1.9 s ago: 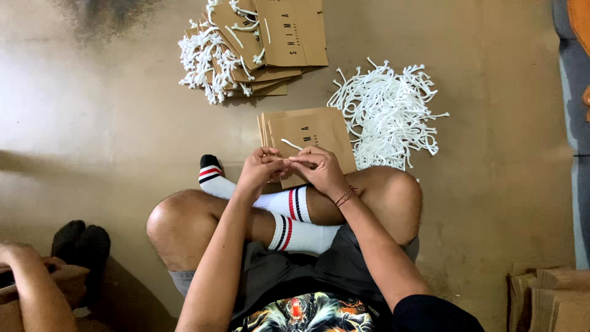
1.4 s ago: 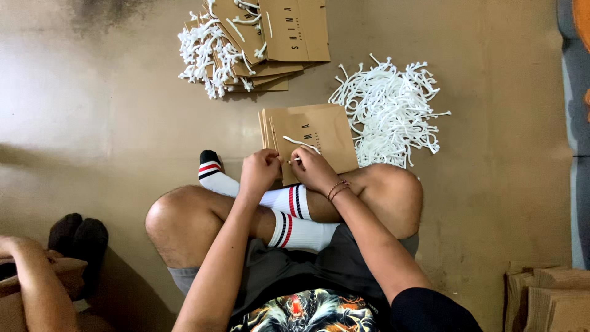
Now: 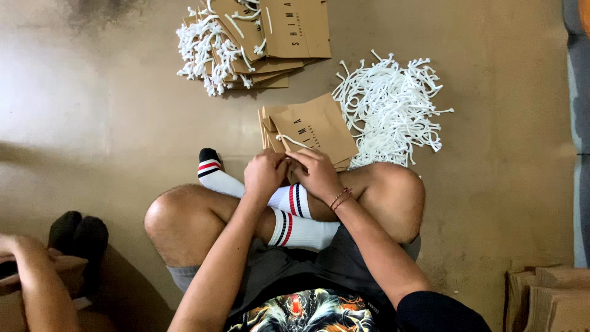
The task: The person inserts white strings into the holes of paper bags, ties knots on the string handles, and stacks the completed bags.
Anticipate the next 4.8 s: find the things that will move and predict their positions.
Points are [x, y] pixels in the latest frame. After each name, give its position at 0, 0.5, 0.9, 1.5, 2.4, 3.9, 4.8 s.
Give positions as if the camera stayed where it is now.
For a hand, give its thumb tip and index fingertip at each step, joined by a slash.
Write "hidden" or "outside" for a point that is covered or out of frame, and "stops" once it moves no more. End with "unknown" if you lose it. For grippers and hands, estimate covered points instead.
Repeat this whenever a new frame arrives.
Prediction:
white handle string: [295, 143] [284, 156] [289, 154] [291, 151] [290, 156] [255, 131] [259, 133]
white handle string: hidden hidden hidden hidden hidden [366, 118] [322, 137]
left hand: [287, 163]/[286, 159] [271, 150]/[283, 148] [284, 152]/[281, 145] [291, 157]/[295, 154] [293, 162]/[289, 158] [275, 156]/[266, 137] [294, 162]/[294, 156]
right hand: [296, 165]/[284, 154] [289, 167]/[286, 138] [296, 158]/[290, 157] [296, 152]/[296, 152] [296, 156]/[295, 155] [354, 117]/[362, 112] [305, 157]/[306, 157]

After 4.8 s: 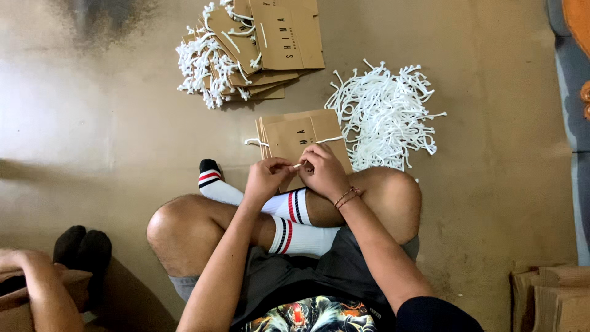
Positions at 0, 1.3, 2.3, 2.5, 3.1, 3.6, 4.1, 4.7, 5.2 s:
white handle string: [318, 145] [324, 153] [325, 148] [323, 149] [319, 151] [321, 152] [293, 152] [294, 148] [296, 153]
left hand: [292, 170]/[292, 164] [276, 159]/[273, 152] [284, 165]/[284, 147] [282, 156]/[285, 148] [281, 160]/[278, 162] [282, 159]/[281, 159] [282, 156]/[288, 148] [292, 153]/[290, 150] [289, 163]/[289, 162]
right hand: [302, 165]/[303, 165] [295, 162]/[293, 162] [293, 150]/[293, 148] [285, 157]/[286, 156] [289, 162]/[282, 159] [287, 159]/[284, 155] [296, 162]/[285, 141] [293, 156]/[288, 148] [291, 157]/[292, 157]

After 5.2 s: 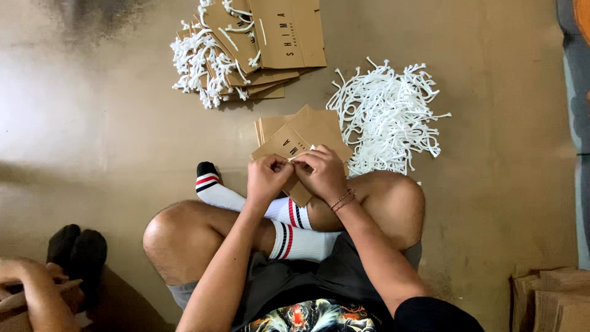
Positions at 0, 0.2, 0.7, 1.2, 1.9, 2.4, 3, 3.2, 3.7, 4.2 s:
brown SHIMA paper bag: [302, 154] [304, 153] [305, 155] [300, 156] [306, 154] [312, 151] stops
white handle string: [297, 157] [291, 155] [292, 161] [289, 160] [308, 138] [309, 136] [307, 140] [306, 144] [304, 153] [307, 151]
left hand: [290, 167]/[289, 165] [288, 159]/[291, 158] [295, 166]/[297, 160] [288, 167]/[285, 162] [277, 156]/[260, 140] [290, 167]/[291, 163] [291, 167]/[284, 159] [297, 173]/[293, 159] [291, 172]/[290, 163] [286, 175]/[285, 170]
right hand: [292, 162]/[293, 162] [293, 158]/[293, 157] [301, 160]/[300, 159] [291, 164]/[289, 159] [330, 142]/[329, 135] [301, 166]/[299, 165] [295, 170]/[290, 169] [293, 169]/[289, 169] [295, 175]/[292, 169] [301, 173]/[300, 174]

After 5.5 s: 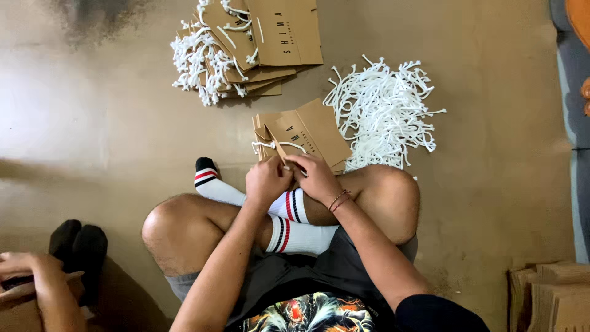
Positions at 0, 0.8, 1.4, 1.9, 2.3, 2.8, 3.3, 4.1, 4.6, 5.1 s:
white handle string: [296, 147] [278, 160] [285, 160] [283, 159] [287, 157] [287, 156] [284, 160] [277, 167] [277, 160] [283, 165]
left hand: [286, 171]/[279, 174] [272, 158]/[268, 139] [282, 164]/[281, 153] [278, 160]/[278, 156] [286, 164]/[287, 164] [290, 163]/[289, 157] [287, 164]/[285, 162] [274, 155]/[272, 144] [243, 145]/[240, 143] [286, 172]/[281, 165]
right hand: [292, 166]/[282, 156] [284, 174]/[283, 149] [284, 171]/[285, 159] [288, 165]/[280, 161] [292, 162]/[290, 161] [294, 158]/[291, 154] [292, 157]/[291, 158] [282, 172]/[284, 158] [295, 174]/[286, 168] [289, 174]/[291, 171]

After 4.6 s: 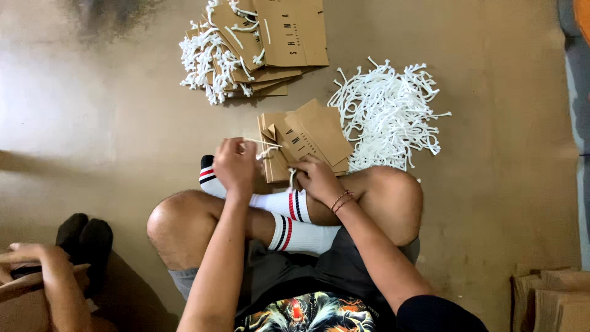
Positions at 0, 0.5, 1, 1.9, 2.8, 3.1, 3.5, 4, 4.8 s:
brown SHIMA paper bag: [313, 140] [316, 144] [310, 146] [289, 13] stops
white handle string: [264, 150] [268, 151] [266, 148] [243, 16] stops
white handle string: [280, 159] [286, 164] [284, 168] [259, 9] stops
white handle string: hidden hidden hidden hidden [311, 151] [302, 157] [315, 142] [324, 142] [319, 155]
left hand: [247, 143]/[245, 142] [290, 171]/[285, 164] [282, 157]/[282, 156] [280, 160]/[265, 144] [271, 160]/[266, 144] [304, 169]/[300, 156] [276, 154]/[275, 151] [274, 153]/[275, 145] [288, 158]/[280, 150]
right hand: [298, 174]/[289, 167] [292, 173]/[294, 170] [300, 180]/[298, 181] [354, 126]/[356, 128] [313, 150]/[309, 147] [306, 152]/[304, 147] [336, 139]/[334, 138] [292, 156]/[289, 154] [294, 162]/[292, 156]

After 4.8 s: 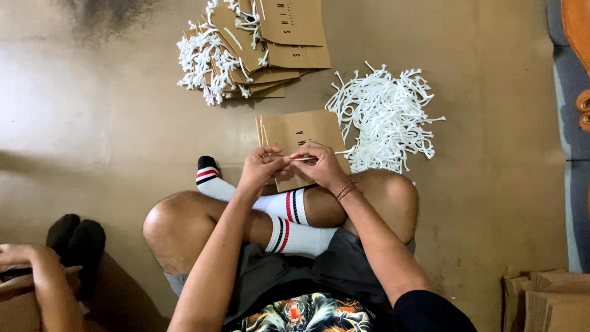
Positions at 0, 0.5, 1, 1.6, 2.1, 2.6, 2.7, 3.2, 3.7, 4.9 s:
white handle string: [318, 157] [325, 153] [328, 153] [328, 153] [326, 155] [292, 150] [274, 144] [288, 154] [295, 144] [290, 151]
left hand: [287, 160]/[279, 151] [277, 160]/[271, 150] [284, 168]/[284, 147] [284, 167]/[286, 149] [282, 157]/[283, 149] [272, 150]/[275, 149] [259, 142]/[260, 137] [284, 162]/[281, 146] [292, 151]/[290, 147] [292, 155]/[293, 151]
right hand: [293, 163]/[291, 158] [290, 151]/[292, 150] [290, 147]/[290, 146] [291, 148]/[292, 147] [292, 156]/[288, 154] [291, 156]/[287, 154] [291, 158]/[286, 154] [289, 159]/[292, 153] [296, 148]/[292, 142] [299, 150]/[298, 152]

